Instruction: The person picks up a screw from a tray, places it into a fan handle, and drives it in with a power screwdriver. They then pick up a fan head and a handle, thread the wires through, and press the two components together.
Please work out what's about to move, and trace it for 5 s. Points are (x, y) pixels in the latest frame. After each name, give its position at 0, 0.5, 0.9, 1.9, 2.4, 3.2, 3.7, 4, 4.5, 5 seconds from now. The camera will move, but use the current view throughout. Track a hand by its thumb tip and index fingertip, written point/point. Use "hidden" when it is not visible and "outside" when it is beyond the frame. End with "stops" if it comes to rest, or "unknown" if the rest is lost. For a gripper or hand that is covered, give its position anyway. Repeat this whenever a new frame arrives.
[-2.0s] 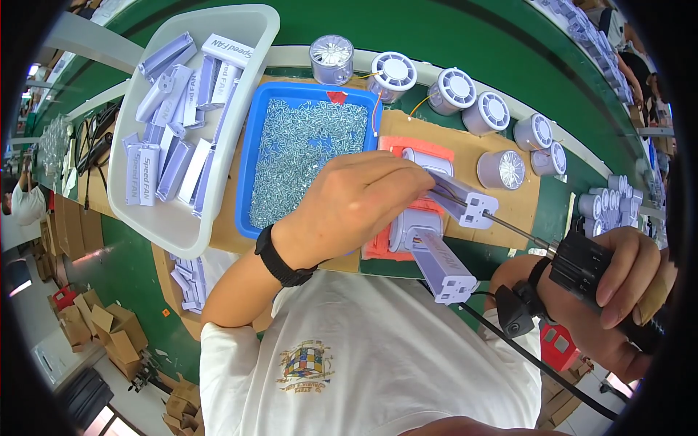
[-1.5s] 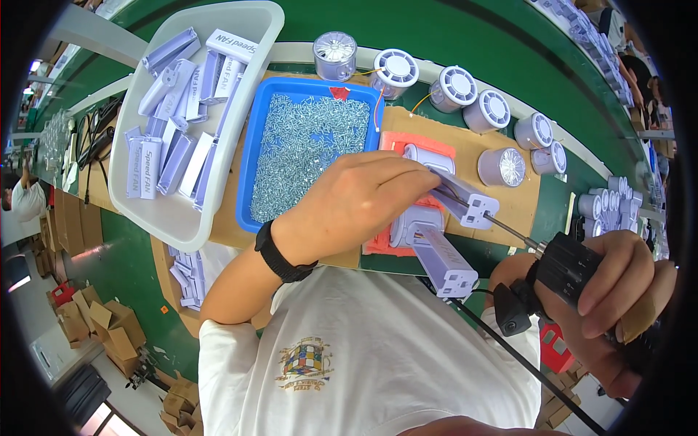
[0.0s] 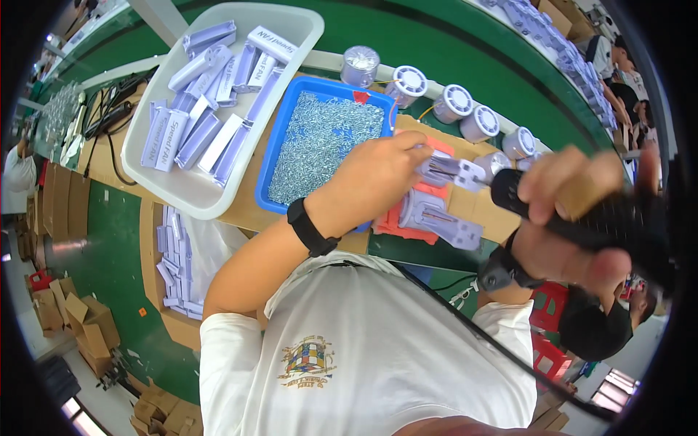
black power screwdriver: (589, 218) (592, 304) (523, 230) (531, 232) stops
assembled lilac fan: (442, 169) (439, 163) (439, 163) (481, 13) (460, 45) (561, 104) stops
assembled lilac fan: (436, 219) (436, 219) (436, 219) (504, 39) (475, 58) (569, 110) stops
round lilac fan head: (493, 165) (493, 165) (493, 165) (493, 165) (493, 165) (493, 165) (490, 171) (455, 187) (421, 188) (431, 214)
lilac fan handle: hidden hidden hidden hidden hidden (489, 241) (520, 264) (500, 264) (481, 273) (457, 273)
left hand: (414, 180)/(427, 157) (398, 199)/(409, 161) (388, 224)/(401, 192) (334, 207)/(337, 177) (197, 78)/(191, 65) (486, 256)/(514, 199) (487, 190)/(497, 156) (452, 207)/(448, 159) (405, 211)/(408, 142) (425, 254)/(426, 192)
right hand: (590, 352)/(647, 187) (590, 289)/(606, 263) (531, 240)/(536, 219) outside/(518, 4) (454, 57)/(463, 44) (480, 264)/(489, 234) (510, 278)/(516, 260) (492, 283)/(499, 261) (470, 292)/(487, 268) (443, 296)/(463, 270)

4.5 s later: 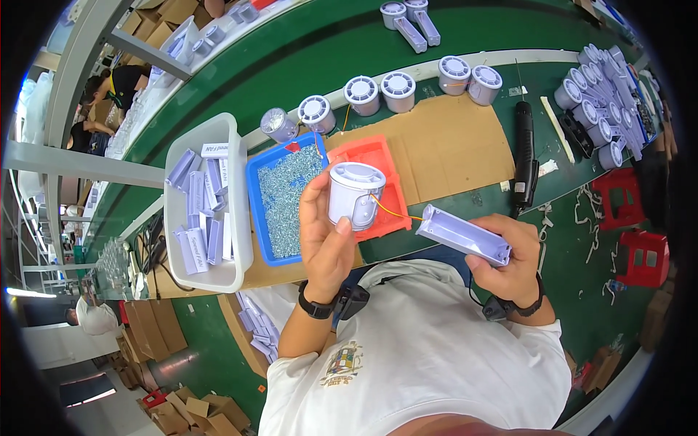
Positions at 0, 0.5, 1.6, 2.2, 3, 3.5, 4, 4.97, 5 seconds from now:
round lilac fan head: (356, 194) (365, 213) (370, 219) (368, 235) (326, 198) (345, 164) stops
lilac fan handle: (464, 235) (423, 249) (413, 257) (409, 274) (340, 219) (351, 161) (355, 156) stops
round lilac fan head: (484, 85) (484, 85) (484, 85) (484, 85) (484, 85) (484, 85) (482, 81) (251, 317) (250, 318)
left hand: (347, 222)/(322, 166) (383, 248)/(348, 199) (396, 255)/(362, 211) (394, 279)/(381, 226) (358, 237)/(335, 178) (367, 223)/(353, 193) (366, 221)/(352, 194) (238, 338)/(259, 282) (238, 342)/(258, 287)
right hand: (468, 258)/(472, 226) (431, 276)/(440, 242) (395, 263)/(411, 229) (403, 262)/(398, 208) (365, 227)/(351, 169) (382, 175)/(356, 144) (486, 99)/(475, 51) (242, 185)/(231, 181) (243, 173)/(237, 171)

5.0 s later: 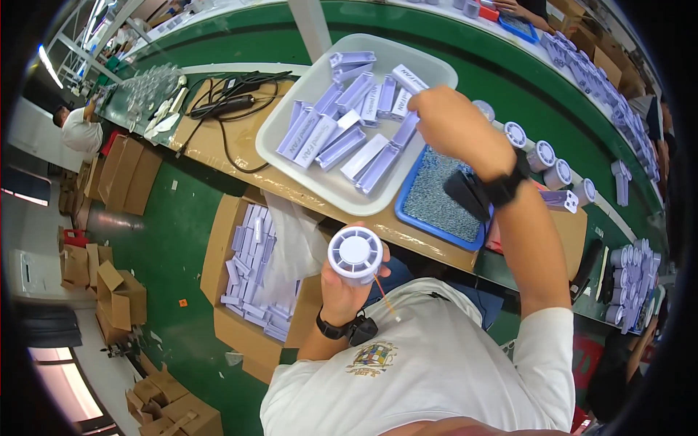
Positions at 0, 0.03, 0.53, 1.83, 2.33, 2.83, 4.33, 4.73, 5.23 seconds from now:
round lilac fan head: (354, 255) (350, 255) (335, 246) (452, 223) (477, 236) (483, 241) (489, 268) (512, 249) (517, 233)
lilac fan handle: (407, 128) (404, 130) (407, 133) (533, 260) (555, 267) (559, 272) (540, 304) (562, 278) (546, 241)
left hand: (324, 270)/(371, 224) (317, 274)/(365, 227) (300, 268)/(344, 216) (419, 238)/(437, 192) (447, 237)/(462, 200) (457, 247)/(473, 223) (476, 319)/(495, 257) (502, 296)/(506, 230) (484, 253)/(492, 226)
right hand: (428, 131)/(414, 117) (422, 121)/(411, 113) (427, 130)/(406, 120) (507, 293)/(518, 269) (495, 292)/(532, 267) (498, 298)/(532, 277) (494, 291)/(505, 258) (501, 282)/(521, 246) (516, 256)/(525, 224)

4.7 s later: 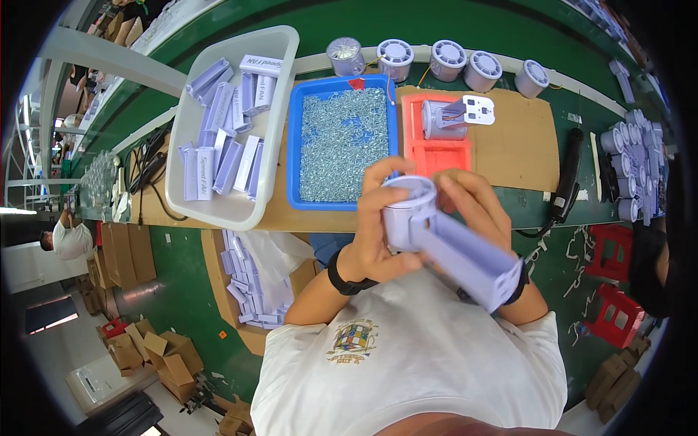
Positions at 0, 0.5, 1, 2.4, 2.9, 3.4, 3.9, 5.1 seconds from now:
black power screwdriver: (569, 174) (569, 174) (570, 175) hidden (642, 245) (632, 223) (631, 225) (625, 249)
round lilac fan head: (409, 213) (443, 171) (445, 166) stops
lilac fan handle: (467, 259) (471, 178) (474, 177) (474, 177) (474, 177) (474, 177) (474, 177) (480, 181)
left hand: (422, 270)/(401, 186) (418, 204)/(412, 171) (357, 188)/(356, 174) (375, 176)/(372, 166) (430, 183)/(429, 173) (444, 186)/(441, 173) (445, 184)/(442, 174) (437, 195)/(444, 175)
right hand: (427, 245)/(432, 198) (458, 196)/(452, 156) (583, 188)/(568, 158) unknown

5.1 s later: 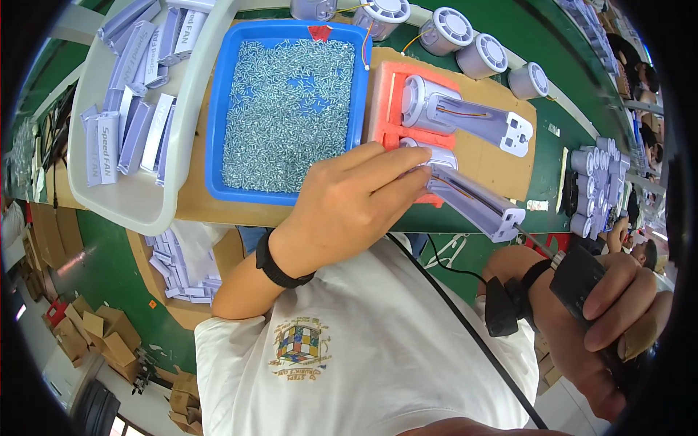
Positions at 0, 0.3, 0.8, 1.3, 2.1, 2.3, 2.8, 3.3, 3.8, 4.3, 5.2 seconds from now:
black power screwdriver: (600, 311) (600, 303) (599, 284) (617, 318) (612, 296) (611, 293) (602, 290) (599, 301) (599, 309) (597, 297) (606, 313)
left hand: (404, 194)/(419, 173) (407, 193)/(419, 172) (401, 191)/(417, 171) (319, 172)/(321, 165) (402, 182)/(413, 171) (407, 183)/(418, 167) (414, 202)/(427, 187) (413, 205)/(436, 181) (400, 196)/(410, 175) (402, 196)/(409, 174) (311, 174)/(311, 173)

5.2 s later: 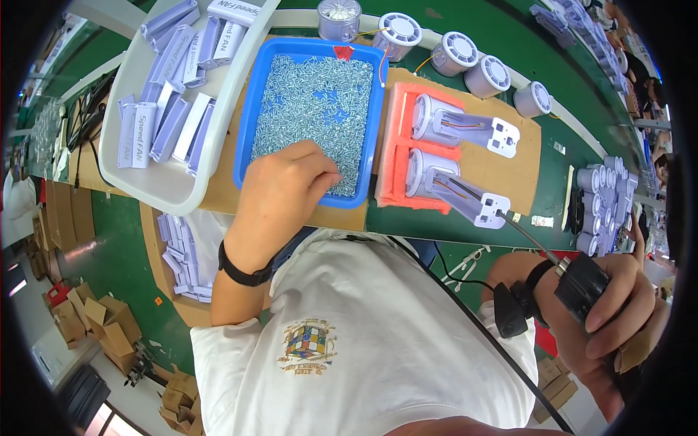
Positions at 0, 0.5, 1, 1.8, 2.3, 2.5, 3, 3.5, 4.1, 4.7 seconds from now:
black power screwdriver: (605, 311) (602, 302) (598, 294) (586, 305) (589, 299) (589, 293) (579, 299) (648, 325) (636, 247) (624, 222)
left hand: (330, 176)/(329, 176) (400, 190)/(405, 181) (421, 193)/(429, 176) (416, 206)/(442, 176) (411, 200)/(420, 185) (410, 202)/(419, 186) (411, 201)/(423, 172) (338, 169)/(340, 158) (334, 151)/(335, 148) (422, 130)/(434, 122)

